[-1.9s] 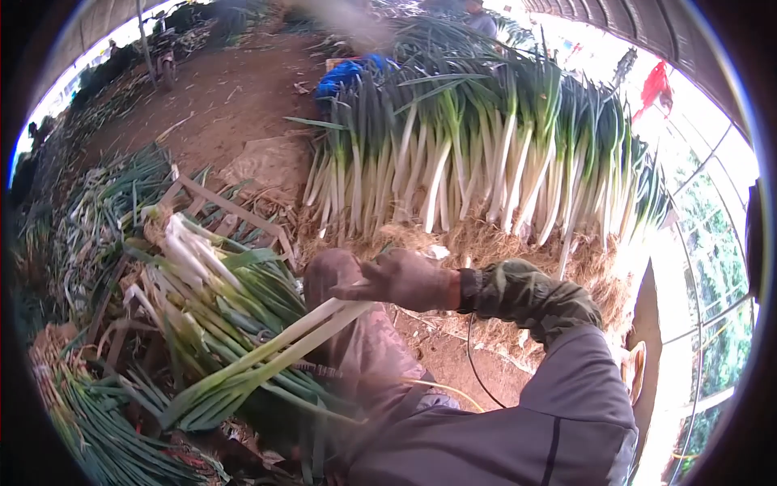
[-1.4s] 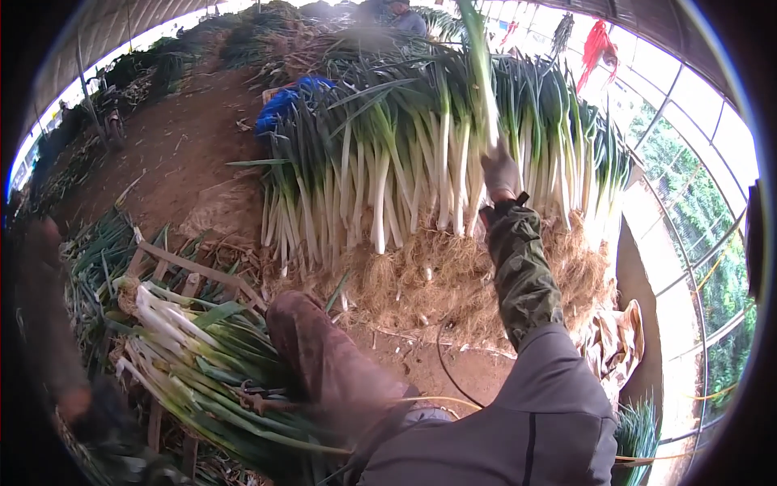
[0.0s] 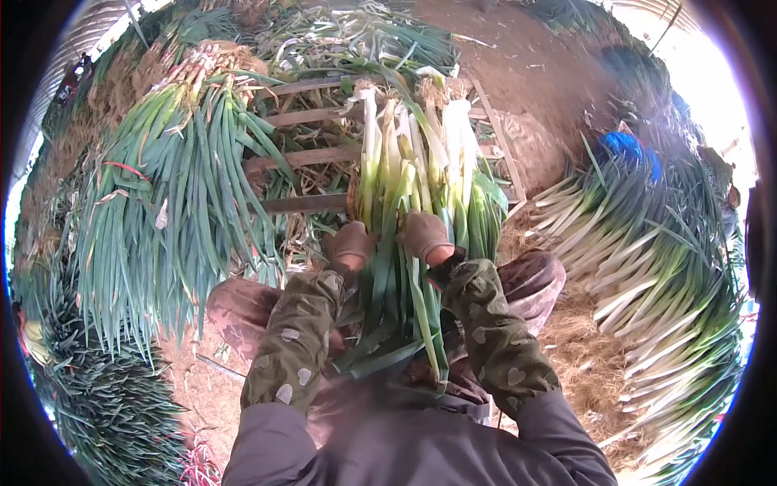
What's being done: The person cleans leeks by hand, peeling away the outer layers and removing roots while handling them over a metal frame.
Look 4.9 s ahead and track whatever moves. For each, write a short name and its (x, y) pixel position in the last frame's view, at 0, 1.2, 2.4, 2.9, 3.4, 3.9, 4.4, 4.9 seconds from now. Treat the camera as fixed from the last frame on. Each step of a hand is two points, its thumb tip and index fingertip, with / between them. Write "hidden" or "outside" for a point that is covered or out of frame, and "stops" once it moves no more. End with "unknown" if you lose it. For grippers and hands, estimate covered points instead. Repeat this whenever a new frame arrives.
pair of leeks: (374, 207) (333, 198) (307, 214) (325, 204) (325, 210) (328, 215) (322, 210) (372, 163)
left hand: (374, 235)/(363, 237) (339, 184)/(335, 183) (312, 211)/(306, 202) (325, 202)/(324, 192) (335, 201)/(331, 194) (329, 201)/(330, 191) (319, 197)/(326, 183) (380, 210)/(375, 193)
right hand: (399, 232)/(411, 228) (406, 197)/(418, 192) (347, 213)/(353, 214) (354, 182)/(351, 190) (338, 214)/(342, 207) (348, 202)/(350, 202) (420, 165)/(417, 174) (345, 151)/(349, 137)

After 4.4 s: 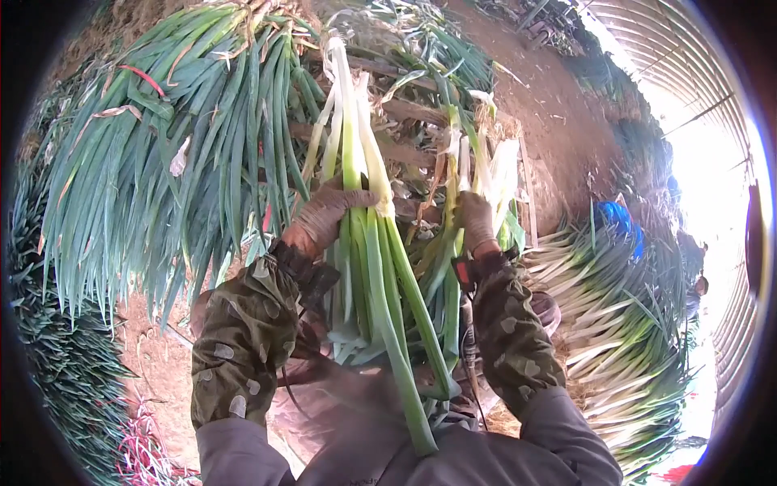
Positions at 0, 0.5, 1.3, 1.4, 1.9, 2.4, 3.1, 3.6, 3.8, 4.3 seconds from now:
pair of leeks: (370, 213) (437, 180) (526, 288) (538, 303) (533, 312) (545, 326) (539, 318) (539, 337) (536, 338) (528, 316)
leek peel with green leaves: hidden hidden (322, 123) (304, 112) hidden hidden hidden hidden hidden hidden
leek peel with green leaves: hidden hidden hidden hidden (494, 261) (413, 146) (527, 95) (551, 179) stops
left hand: (375, 198)/(378, 183) (428, 229)/(421, 208) (338, 32)/(332, 31) (320, 28)/(312, 30) (466, 215)/(475, 206) (480, 77)/(469, 24) (492, 123)/(500, 99) (487, 240)/(487, 223) (493, 234)/(490, 227) (431, 187)/(455, 131)
right hand: (460, 190)/(452, 197) (421, 160)/(423, 145) (517, 325)/(516, 279) (525, 332)/(528, 281) (522, 340)/(522, 282) (530, 342)/(542, 297) (526, 334)/(536, 296) (519, 361)/(519, 311) (519, 361)/(515, 313) (517, 331)/(517, 286)

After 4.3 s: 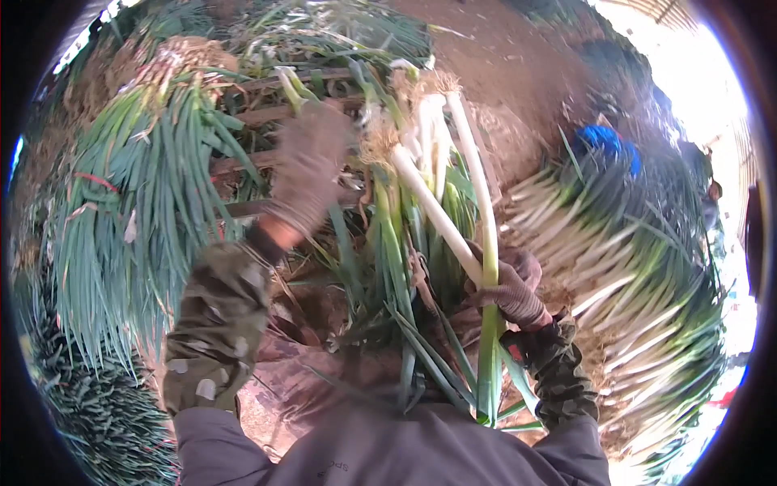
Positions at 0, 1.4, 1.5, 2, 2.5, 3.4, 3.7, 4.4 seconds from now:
pair of leeks: (487, 279) (359, 230) (369, 212) (420, 151) (411, 195) (491, 247) (716, 322) (666, 394)
left hand: (340, 176)/(335, 116) (206, 198)/(204, 195) (221, 184)/(226, 177) (382, 253)/(361, 247) (382, 254)/(384, 251) (431, 150)/(443, 154) (678, 174)/(679, 154) (348, 255)/(346, 246)
right hand: (473, 299)/(469, 249) (610, 183)/(607, 175) (681, 218)/(675, 204) (399, 277)/(402, 259) (393, 250)/(388, 252) (504, 338)/(520, 309) (663, 380)/(678, 375) (611, 430)/(617, 439)

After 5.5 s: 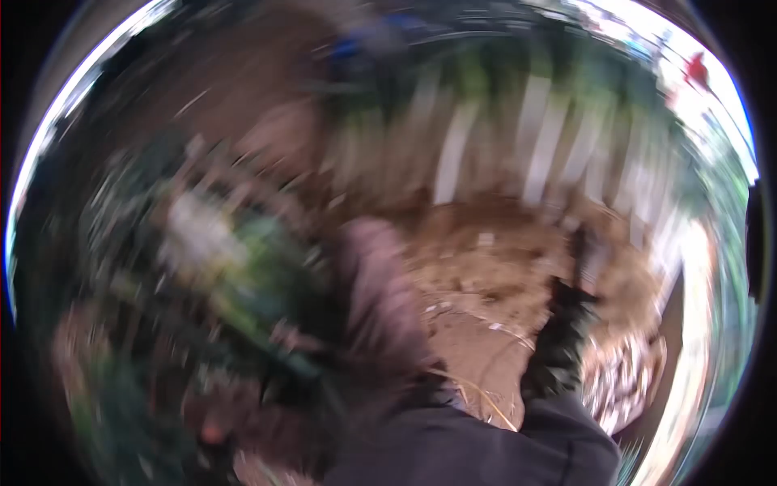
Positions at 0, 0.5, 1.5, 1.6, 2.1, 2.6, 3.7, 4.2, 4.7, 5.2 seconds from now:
pair of leeks: hidden (226, 318) (178, 329) (194, 322) (175, 313) (162, 294) (250, 291) (242, 328) (298, 298) (315, 311)
leek peel with green leaves: hidden hidden hidden hidden hidden hidden (106, 398) (175, 361) (117, 349) (143, 356)
left hand: (232, 405)/(241, 402) (228, 329)/(227, 335) (179, 327)/(187, 317) (174, 325)/(182, 316) (166, 327)/(161, 310) (165, 317)/(155, 307) (102, 345)/(91, 332) (148, 318)/(146, 298) (112, 321)/(108, 310) (137, 360)/(132, 362)
right hand: (577, 231)/(574, 236) (244, 286)/(250, 278) (239, 319)/(245, 298) (226, 333)/(233, 313) (165, 303)/(168, 293) (152, 316)/(152, 298) (272, 328)/(254, 308) (286, 357)/(273, 338) (318, 329)/(308, 307) (349, 343)/(326, 314)

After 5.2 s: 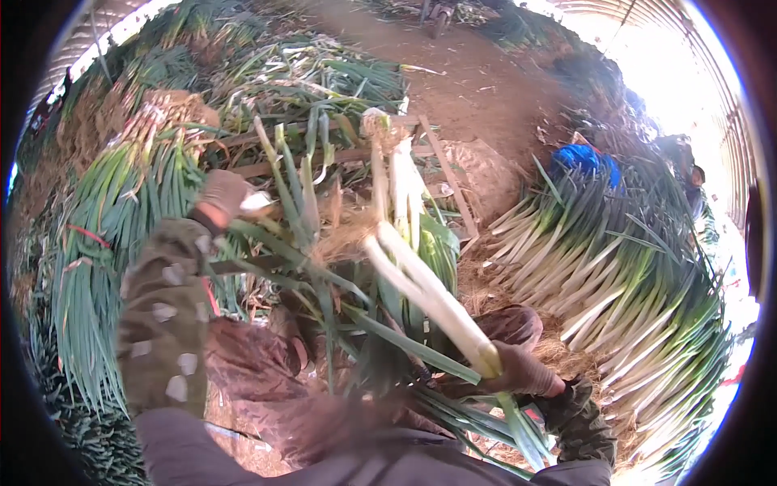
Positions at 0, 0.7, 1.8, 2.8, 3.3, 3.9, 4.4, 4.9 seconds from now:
pair of leeks: (471, 344) (484, 278) (354, 268) (355, 296) (526, 229) (688, 389) hidden hidden
leek peel with green leaves: (257, 213) (288, 43) hidden hidden hidden hidden hidden hidden
left hand: (248, 208)/(239, 203) (384, 213)/(413, 160) (376, 278)/(375, 280) (278, 218)/(275, 211) (483, 180)/(477, 168) (388, 247)/(382, 237) (378, 299)/(370, 290) (399, 275)/(388, 266)
right hand: (478, 386)/(476, 353) (479, 305)/(482, 288) (420, 340)/(423, 321) (401, 367)/(403, 327) (537, 324)/(549, 292) (654, 405)/(666, 403) (651, 356)/(656, 351) (413, 267)/(416, 264)

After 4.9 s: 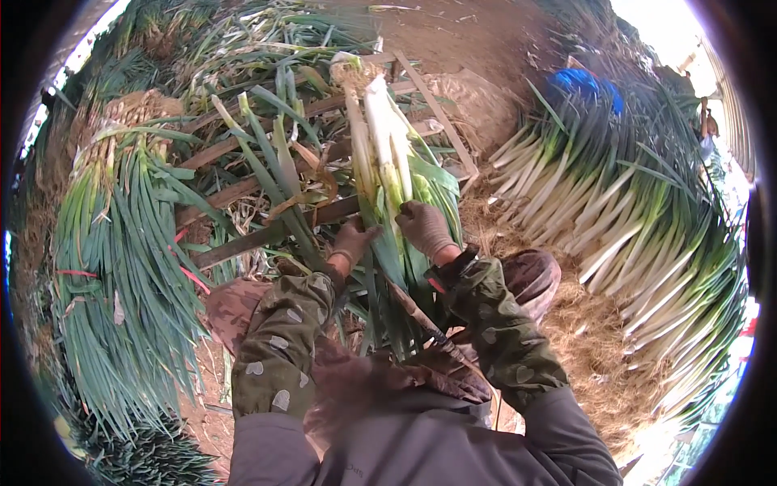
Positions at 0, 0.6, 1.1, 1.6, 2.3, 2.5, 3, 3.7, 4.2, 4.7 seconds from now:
single leek: (395, 200) (365, 181) (341, 198) (392, 228) (396, 185) (407, 203) (426, 208) (388, 206) stops
single leek: hidden hidden hidden hidden hidden (385, 186) (309, 181) (348, 208) (349, 228) (365, 225)
leek peel with green leaves: hidden hidden hidden (155, 161) hidden hidden hidden (184, 175) stops
left hand: (383, 228)/(370, 219) (359, 250)/(360, 236) (307, 170)/(282, 130) (118, 110)/(116, 108) (341, 228)/(328, 215) (360, 231)/(349, 225) (314, 193)/(312, 195) (360, 216)/(352, 220) (340, 222)/(351, 227) (332, 217)/(329, 211)
right hand: (395, 218)/(398, 213) (350, 197)/(354, 196) (332, 230)/(327, 226) (384, 258)/(385, 258) (382, 204)/(382, 197) (396, 218)/(399, 213) (409, 232)/(413, 232) (367, 228)/(367, 219) (371, 232)/(366, 224) (375, 229)/(374, 228)

